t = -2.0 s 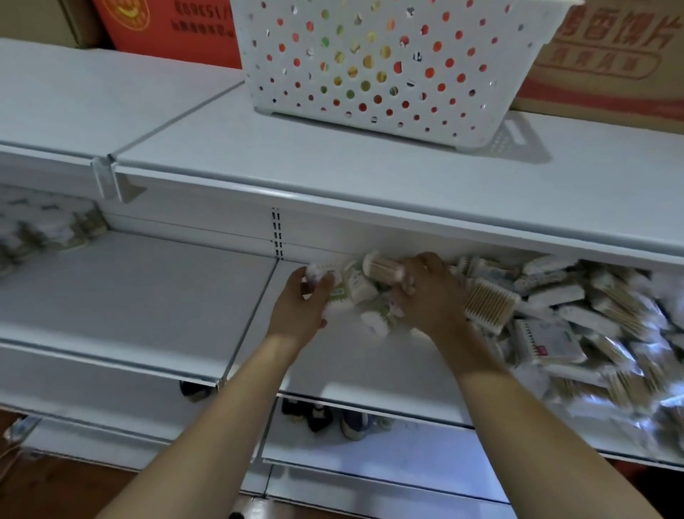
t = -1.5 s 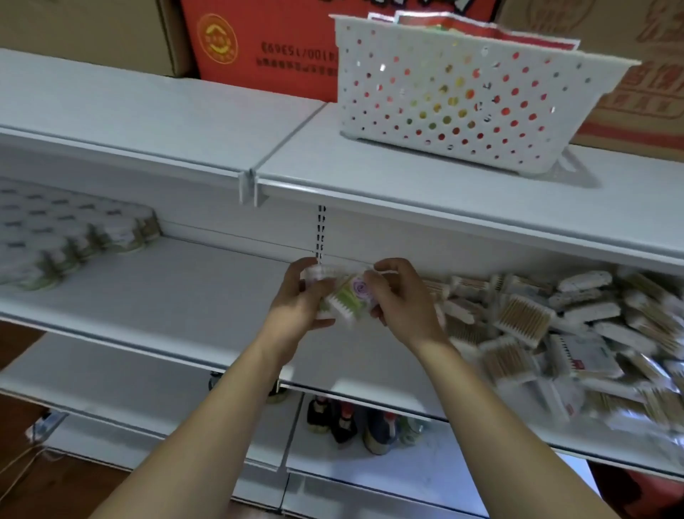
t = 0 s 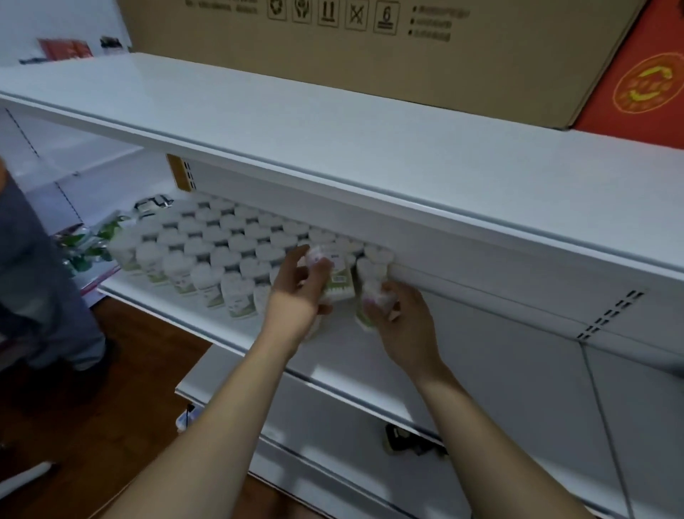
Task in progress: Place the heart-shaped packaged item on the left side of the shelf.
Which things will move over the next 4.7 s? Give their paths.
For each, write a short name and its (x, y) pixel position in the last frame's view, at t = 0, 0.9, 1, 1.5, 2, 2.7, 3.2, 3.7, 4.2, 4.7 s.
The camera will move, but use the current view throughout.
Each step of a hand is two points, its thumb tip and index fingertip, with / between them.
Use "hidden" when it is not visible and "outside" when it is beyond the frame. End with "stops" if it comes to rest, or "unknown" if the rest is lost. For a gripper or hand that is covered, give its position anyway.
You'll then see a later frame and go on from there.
heart-shaped cotton swab tub: (332, 274) (324, 263) (330, 261) (369, 291) (347, 306) hidden hidden hidden hidden hidden
heart-shaped cotton swab tub: (375, 303) (351, 287) (351, 287) (351, 287) (351, 287) (351, 287) hidden hidden hidden hidden
left hand: (321, 259)/(309, 245) (321, 252)/(315, 232) (330, 262)/(323, 233) (326, 282)/(342, 253) (328, 301)/(339, 277) (417, 317)/(415, 281) outside outside outside outside
right hand: (368, 302)/(380, 288) (381, 306)/(395, 271) (367, 284)/(386, 255) (367, 298)/(382, 273) (342, 324)/(359, 300) (426, 361)/(451, 334) outside outside outside outside

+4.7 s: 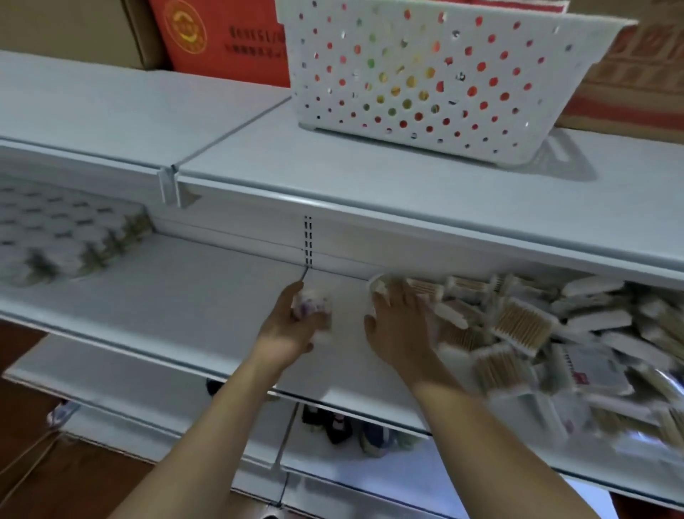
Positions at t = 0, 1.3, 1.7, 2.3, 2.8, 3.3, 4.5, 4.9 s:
heart-shaped cotton swab tub: (311, 308) (94, 298) (64, 269) (23, 221) outside outside (128, 240) (155, 229)
heart-shaped cotton swab tub: (381, 287) (154, 299) (115, 268) (72, 243) (47, 275) (34, 273) hidden hidden
left hand: (323, 309)/(304, 280) (93, 303)/(71, 271) (67, 273)/(47, 248) (12, 224)/(1, 195) outside outside (77, 263)/(93, 223) (85, 269)/(96, 230)
right hand: (369, 320)/(378, 297) (136, 303)/(154, 281) (115, 246)/(120, 232) (79, 228)/(72, 217) (41, 273)/(51, 254) (25, 272)/(39, 261) (109, 242)/(132, 231) (148, 247)/(161, 219)

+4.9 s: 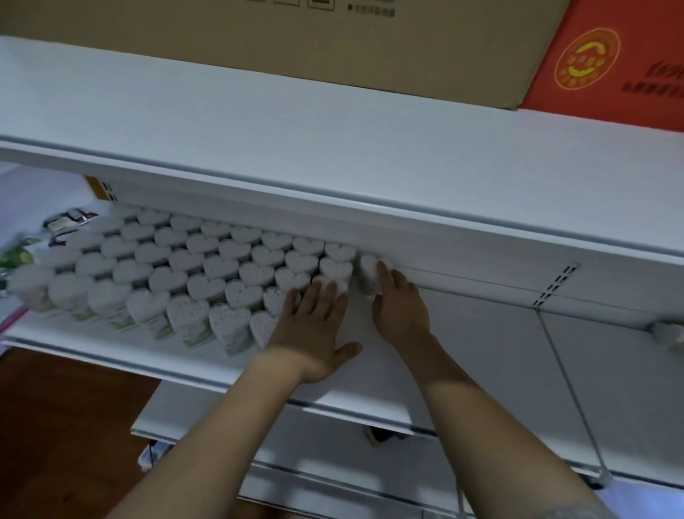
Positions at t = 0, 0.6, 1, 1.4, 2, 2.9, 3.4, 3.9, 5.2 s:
heart-shaped cotton swab tub: hidden hidden hidden hidden hidden outside outside (673, 348) (378, 345)
heart-shaped cotton swab tub: hidden hidden outside outside outside outside (677, 343) outside (401, 315)
left hand: (359, 338)/(344, 287) (371, 320)/(351, 275) (502, 361)/(485, 310) outside outside outside outside outside/(663, 342) (396, 352)/(361, 314)
right hand: (378, 298)/(383, 264) (387, 308)/(398, 262) (526, 376)/(540, 340) outside outside outside outside outside (411, 328)/(411, 299)

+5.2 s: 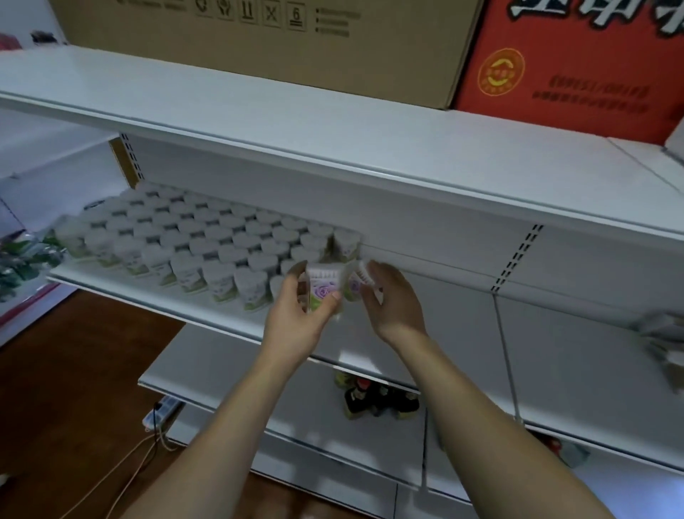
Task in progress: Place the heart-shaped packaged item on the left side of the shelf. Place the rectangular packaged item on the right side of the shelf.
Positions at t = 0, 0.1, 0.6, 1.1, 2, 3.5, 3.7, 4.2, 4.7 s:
heart-shaped cotton swab tub: (324, 287) (318, 273) (307, 240) (329, 244) (332, 268) hidden hidden hidden hidden
heart-shaped cotton swab tub: (359, 279) (353, 270) (343, 253) (340, 250) (333, 244) hidden hidden hidden hidden
left hand: (336, 292)/(314, 264) (326, 278)/(304, 245) (313, 244)/(298, 214) (334, 254)/(330, 216) (313, 273)/(315, 251) outside outside outside outside
right hand: (362, 286)/(368, 266) (354, 279)/(359, 262) (335, 262)/(342, 254) (332, 249)/(338, 230) (328, 297)/(340, 271) outside outside outside outside

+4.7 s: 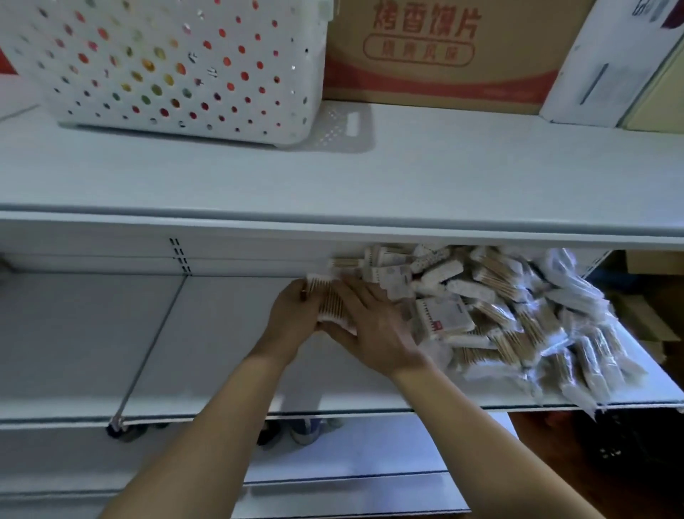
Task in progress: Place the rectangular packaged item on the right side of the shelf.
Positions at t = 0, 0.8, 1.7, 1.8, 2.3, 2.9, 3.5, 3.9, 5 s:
rectangular cotton swab pack: (318, 302) (280, 295) (262, 304) (273, 306) (329, 312) (367, 312) hidden hidden hidden
rectangular cotton swab pack: (333, 301) (296, 296) (273, 312) hidden hidden hidden hidden hidden hidden
rectangular cotton swab pack: hidden hidden (316, 299) (296, 312) (358, 328) (403, 328) hidden hidden outside
rectangular cotton swab pack: (498, 268) (498, 268) (498, 268) (498, 268) (498, 268) (490, 256) (362, 325) (167, 356) (16, 286)
left hand: (318, 287)/(327, 288) (293, 276)/(284, 278) (277, 294)/(264, 282) (291, 289)/(279, 285) (360, 307)/(330, 287) (404, 310)/(366, 292) (330, 300)/(324, 304) (110, 343)/(131, 337) outside
right hand: (326, 319)/(339, 282) (306, 320)/(300, 302) (319, 321)/(320, 317) (304, 329)/(304, 327) (455, 314)/(460, 300) (492, 262)/(494, 246) (391, 344)/(375, 329) (208, 369)/(191, 337) (32, 272)/(38, 263)

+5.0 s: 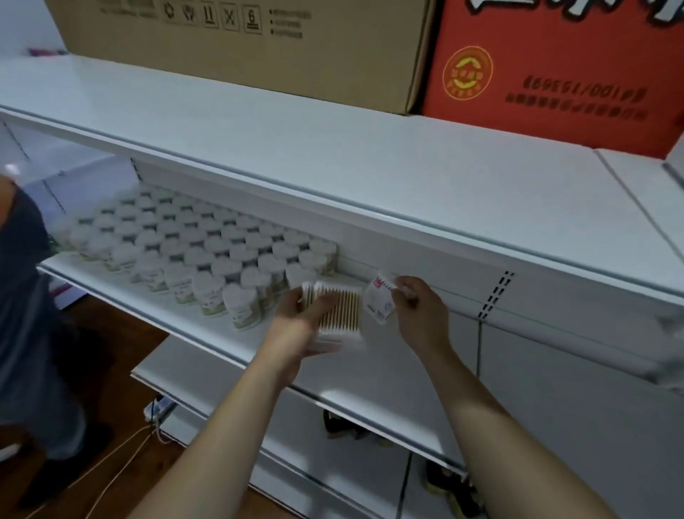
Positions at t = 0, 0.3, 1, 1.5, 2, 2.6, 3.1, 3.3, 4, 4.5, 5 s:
rectangular cotton swab pack: hidden hidden hidden hidden hidden hidden hidden hidden (317, 290) (305, 277) (289, 282)
rectangular cotton swab pack: hidden hidden hidden hidden hidden (292, 278) (290, 283) (294, 284) (345, 301) (326, 295) (346, 286)
rectangular cotton swab pack: (339, 310) (318, 290) (299, 284) (322, 296) (348, 303) (363, 287) (354, 280) (357, 278) (336, 262) stops
rectangular cotton swab pack: (381, 297) (358, 271) (360, 266) stops
left hand: (333, 293)/(320, 291) (311, 266)/(301, 268) (292, 257)/(297, 258) (311, 266)/(306, 250) (326, 280)/(331, 279) (286, 260)/(279, 241) (281, 265)/(281, 242) (287, 266)/(285, 242) (311, 263)/(322, 267) (319, 279)/(313, 261) (282, 276)/(285, 268)
right hand: (398, 290)/(397, 281) (371, 274)/(365, 263) (368, 275)/(382, 253) (335, 300)/(335, 293) (360, 325)/(347, 310) (377, 291)/(383, 275) (364, 283)/(367, 266) (363, 278)/(380, 260) (360, 310)/(355, 295) (336, 302)/(351, 275) (354, 288)/(361, 272)

